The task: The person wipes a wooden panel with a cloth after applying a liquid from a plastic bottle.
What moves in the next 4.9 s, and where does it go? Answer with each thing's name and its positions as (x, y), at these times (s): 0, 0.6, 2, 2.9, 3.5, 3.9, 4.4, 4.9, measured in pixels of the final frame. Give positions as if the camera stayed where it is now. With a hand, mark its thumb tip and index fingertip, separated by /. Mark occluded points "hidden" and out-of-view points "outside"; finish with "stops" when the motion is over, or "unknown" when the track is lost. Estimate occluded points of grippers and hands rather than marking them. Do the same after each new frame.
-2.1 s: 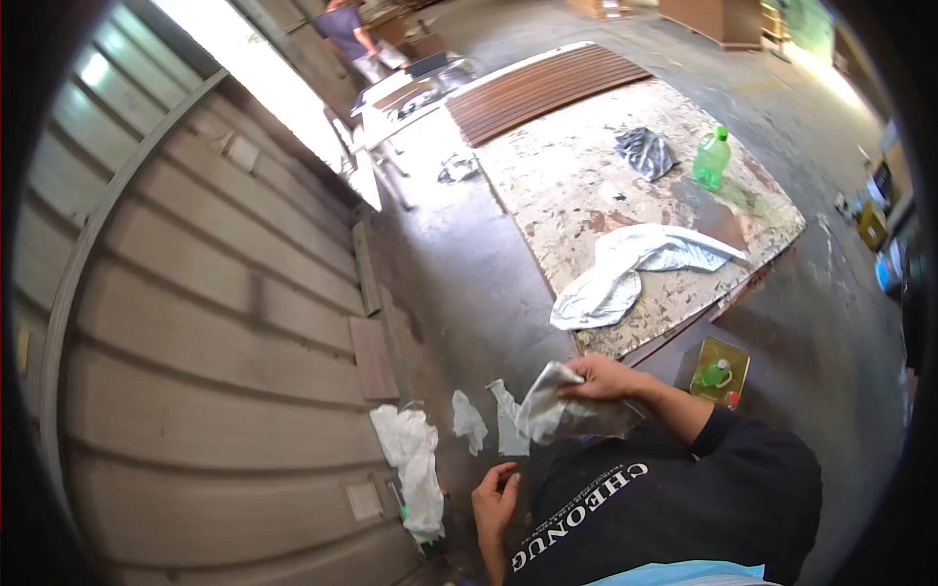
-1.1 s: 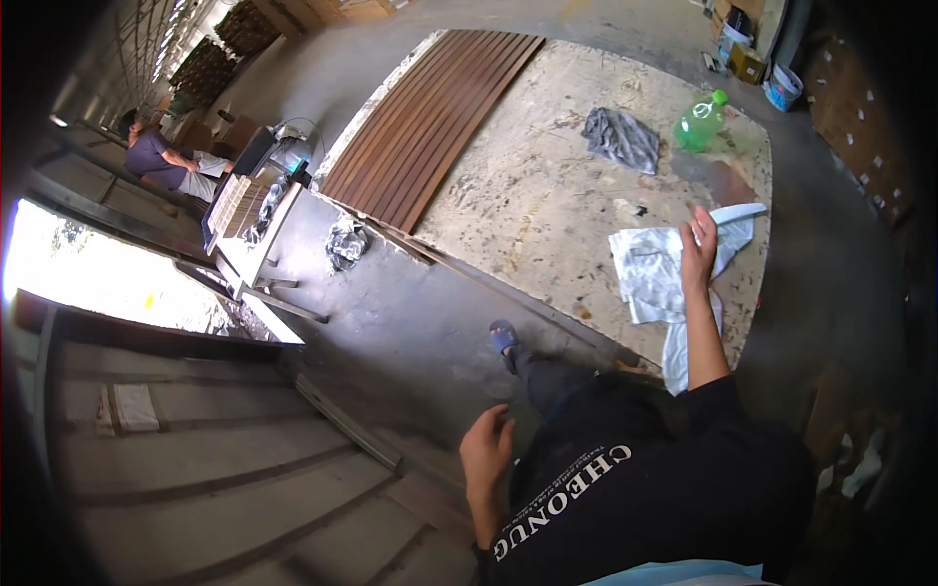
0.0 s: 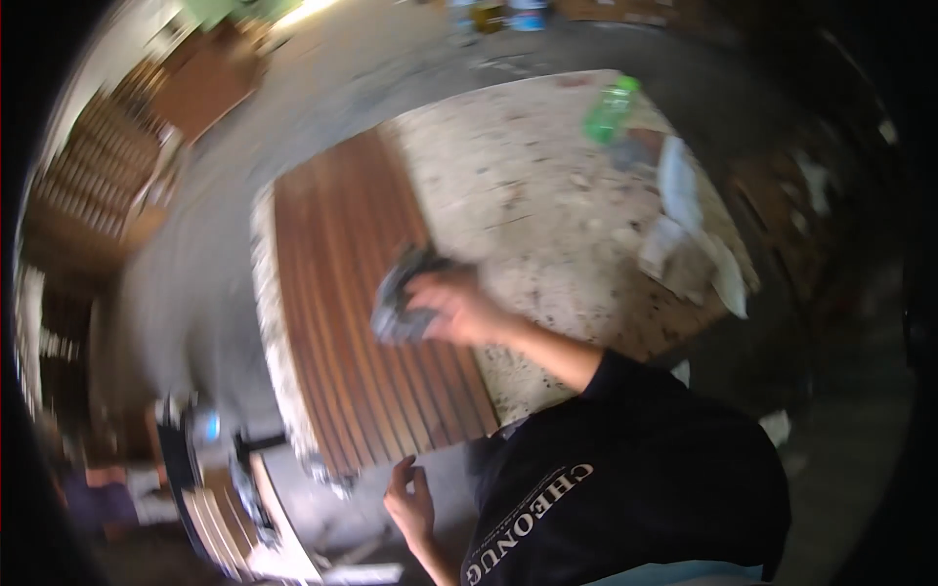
grey wiping cloth: (407, 293) (386, 369) (408, 365) (408, 365) (408, 365) (408, 365) (408, 365) (415, 412)
slatted wooden panel: (369, 300) (369, 300) (369, 300) (360, 292) (341, 299) (355, 335) (356, 355) (385, 340)
left hand: (418, 471)/(410, 458) (457, 346)/(429, 314) (299, 316)/(299, 311) (439, 439)/(445, 443) (418, 455)/(421, 451) (436, 508)/(444, 507) (420, 522)/(429, 519) (441, 389)/(391, 386)
right hand: (427, 339)/(415, 308) (534, 428)/(536, 413) (607, 468)/(582, 460) (465, 259)/(418, 210) (439, 414)/(427, 356) (509, 239)/(518, 197) (602, 104)/(625, 76) (624, 103)/(628, 84)

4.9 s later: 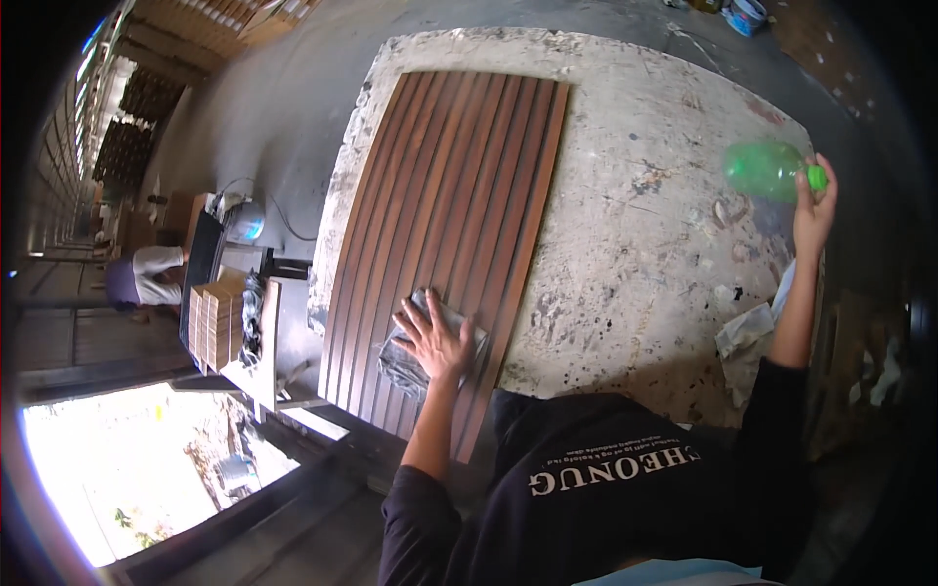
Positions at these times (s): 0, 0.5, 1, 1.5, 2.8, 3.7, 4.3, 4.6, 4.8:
grey wiping cloth: (428, 349) (412, 351) (405, 322) (427, 326) (422, 268) (427, 149) (489, 96) (524, 126) (526, 74)
green plastic bottle: (771, 171) (680, 230) (688, 236) (682, 274) (636, 216) (597, 121) (611, 106) (654, 101) (648, 108)
left hand: (471, 323)/(426, 294) (468, 325)/(423, 299) (454, 343)/(432, 308) (459, 332)/(433, 299) (453, 258)/(430, 233) (473, 140)/(461, 130) (532, 95)/(522, 83) (562, 189)/(547, 149) (562, 111)/(541, 83)
right hand: (798, 173)/(811, 157) (701, 232)/(726, 213) (672, 256)/(713, 230) (671, 292)/(707, 251) (633, 247)/(655, 184) (620, 114)/(594, 90) (628, 123)/(614, 82) (644, 116)/(673, 89) (640, 117)/(677, 97)

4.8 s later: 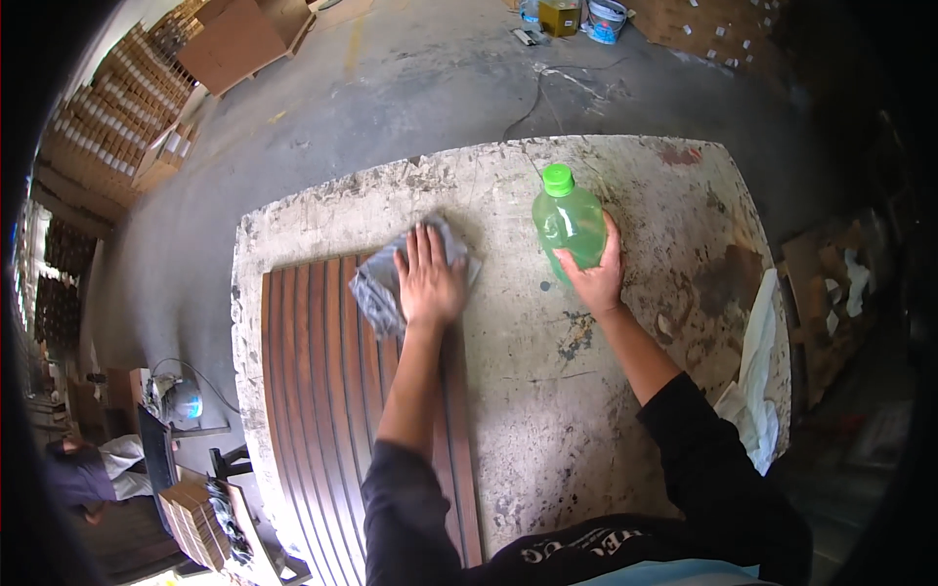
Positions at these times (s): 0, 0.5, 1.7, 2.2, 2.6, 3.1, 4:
grey wiping cloth: (410, 278) (406, 272) (426, 336) (412, 302) (433, 424) (422, 328) (429, 318)
green plastic bottle: (567, 224) (585, 233) (616, 225) (606, 216) (612, 221) (623, 223) (603, 215)
left hand: (469, 269)/(437, 236) (459, 261)/(425, 231) (472, 326)/(441, 288) (469, 301)/(438, 264) (497, 425)/(449, 382) (476, 330)/(424, 290) (478, 315)/(453, 280)
right hand: (562, 250)/(602, 208) (568, 253)/(614, 222) (597, 244)/(635, 220) (590, 232)/(635, 219) (594, 240)/(632, 220) (601, 241)/(640, 221) (588, 231)/(631, 214)

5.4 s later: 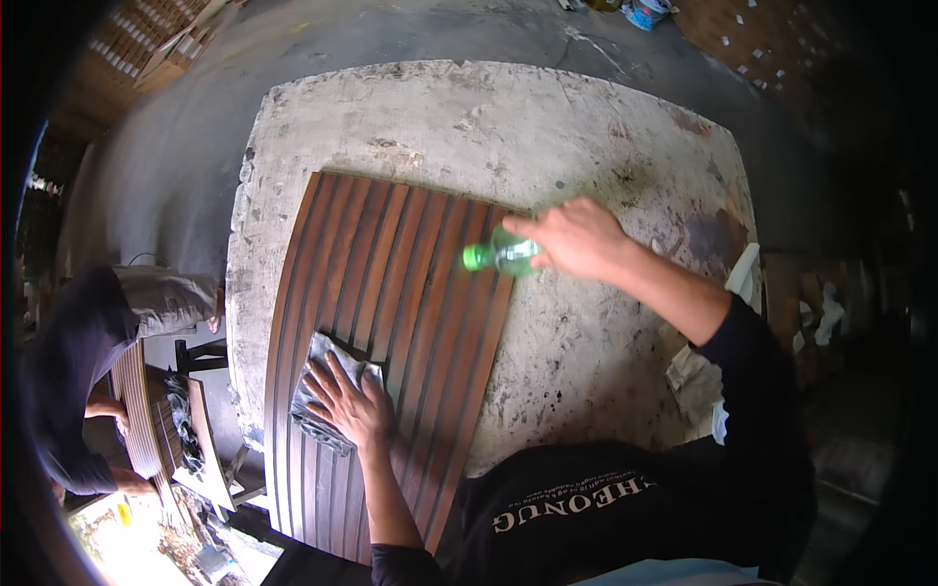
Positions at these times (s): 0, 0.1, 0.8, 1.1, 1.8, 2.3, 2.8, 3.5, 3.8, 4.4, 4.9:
grey wiping cloth: (336, 393) (335, 393) (427, 235) (417, 335) (439, 228) (417, 342) (434, 287) (439, 252) (414, 451) (417, 227) (403, 270)
green plastic bottle: (509, 251) (521, 216) (595, 172) (618, 193) (605, 193) (620, 192) stops
left hand: (366, 372)/(327, 354) (365, 372)/(326, 354) (478, 244)/(456, 204) (465, 337)/(435, 296) (484, 242)/(470, 200) (455, 361)/(450, 316) (468, 316)/(458, 274) (480, 272)/(471, 226) (459, 461)/(444, 422) (464, 227)/(437, 189) (448, 263)/(415, 225)
right hand: (544, 256)/(525, 228) (549, 231)/(531, 203) (576, 201)/(608, 177) (584, 224)/(599, 206) (573, 217)/(587, 201) (529, 271)/(542, 238) (512, 233)/(528, 202) (516, 230)/(529, 195) (513, 228)/(523, 201) (513, 227)/(522, 200) (523, 236)/(532, 208)

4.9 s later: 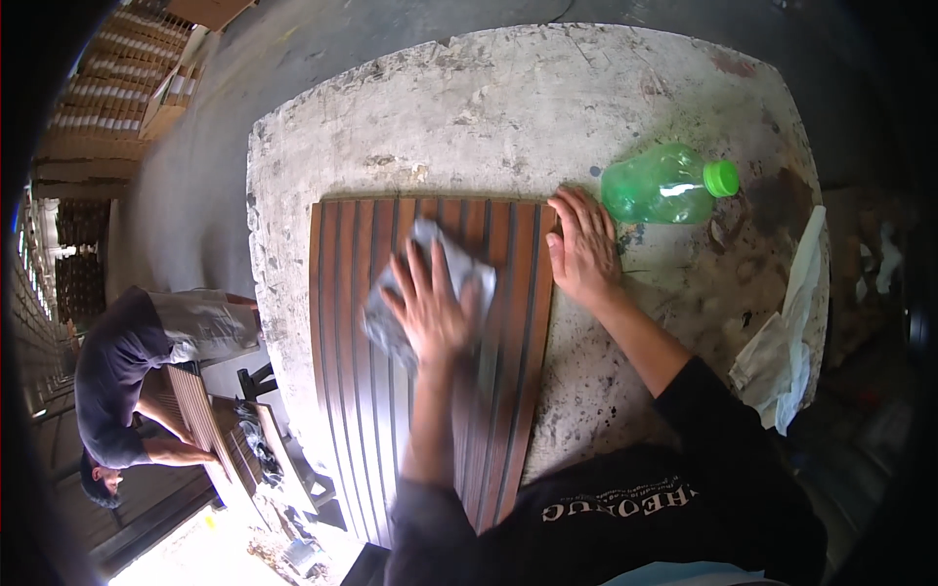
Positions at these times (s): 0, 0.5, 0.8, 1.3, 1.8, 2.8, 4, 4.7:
grey wiping cloth: (428, 296) (447, 471) (419, 312) (471, 449) (469, 236) (479, 238) (350, 386) (351, 427)
green plastic bottle: (664, 185) (664, 185) (664, 185) (664, 185) (664, 185) (664, 185) (608, 175) (591, 387)
left hand: (475, 279)/(432, 243) (484, 454)/(446, 428) (460, 297)/(417, 263) (508, 439)/(481, 406) (525, 229)/(511, 186) (526, 232)/(511, 189) (366, 349)/(331, 339) (521, 414)/(460, 354)
right hand: (555, 235)/(560, 201) (554, 224)/(555, 189) (559, 234)/(562, 199) (545, 220)/(552, 187) (540, 226)/(539, 195) (550, 218)/(555, 179) (601, 191)/(636, 135) (614, 390)/(588, 316)

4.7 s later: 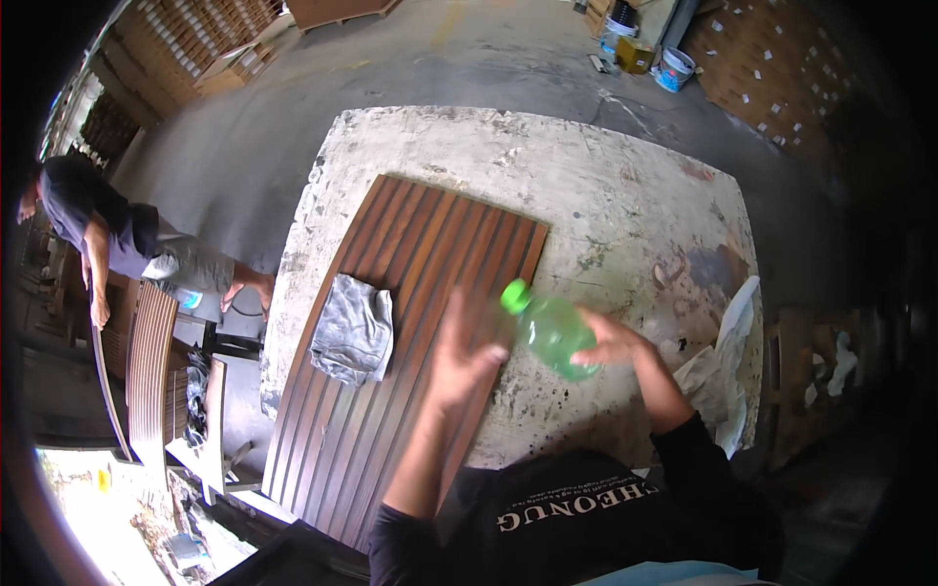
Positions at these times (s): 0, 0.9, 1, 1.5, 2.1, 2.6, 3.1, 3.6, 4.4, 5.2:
grey wiping cloth: (352, 330) (344, 332) (347, 329) (341, 330) (403, 239) (403, 261) (448, 296) (462, 271) (466, 221) (468, 235)
green plastic bottle: (555, 334) (564, 222) (550, 205) (476, 177) (471, 166) (585, 184) (593, 204) (597, 205) (589, 194) (595, 194)
left hand: (499, 348)/(461, 296) (383, 308)/(351, 281) (381, 310)/(348, 284) (367, 315)/(348, 291) (408, 220)/(420, 197) (435, 260)/(425, 231) (477, 322)/(473, 279) (484, 298)/(471, 262) (484, 251)/(475, 219) (484, 262)/(477, 229)
right hand: (571, 357)/(555, 306) (571, 228)/(560, 220) (546, 214)/(543, 207) (474, 200)/(482, 183) (463, 198)/(472, 180) (600, 188)/(593, 195) (596, 223)/(592, 220) (593, 224)/(593, 221) (583, 219)/(585, 214) (583, 220)/(590, 216)

